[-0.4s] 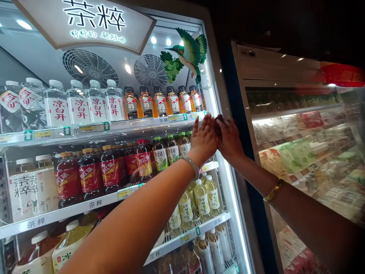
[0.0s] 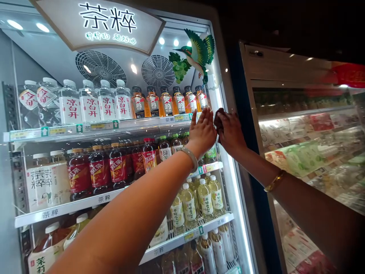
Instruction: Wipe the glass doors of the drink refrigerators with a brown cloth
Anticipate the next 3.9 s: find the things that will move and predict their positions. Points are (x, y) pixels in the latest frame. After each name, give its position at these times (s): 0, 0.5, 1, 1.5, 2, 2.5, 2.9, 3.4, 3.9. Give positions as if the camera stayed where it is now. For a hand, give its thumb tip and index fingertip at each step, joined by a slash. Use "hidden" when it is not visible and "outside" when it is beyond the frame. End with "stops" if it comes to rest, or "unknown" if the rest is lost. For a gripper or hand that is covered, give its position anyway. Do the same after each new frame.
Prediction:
brown cloth: (219, 120) (204, 121) (197, 125) (185, 126) (174, 130) (157, 133) (140, 145) (116, 145) (92, 147)
left hand: (213, 126)/(213, 112) (199, 127)/(199, 110) (191, 127)/(190, 110) (180, 128)/(180, 111) (169, 130)/(169, 113) (152, 134)/(152, 115) (132, 140)/(135, 119) (109, 142)/(111, 120) (88, 146)/(89, 123)
right hand: (219, 125)/(217, 112) (207, 130)/(204, 116) (199, 131)/(193, 119) (188, 131)/(180, 120) (175, 135)/(168, 123) (159, 139)/(151, 126) (142, 150)/(131, 139) (119, 148)/(106, 137) (97, 148)/(83, 137)

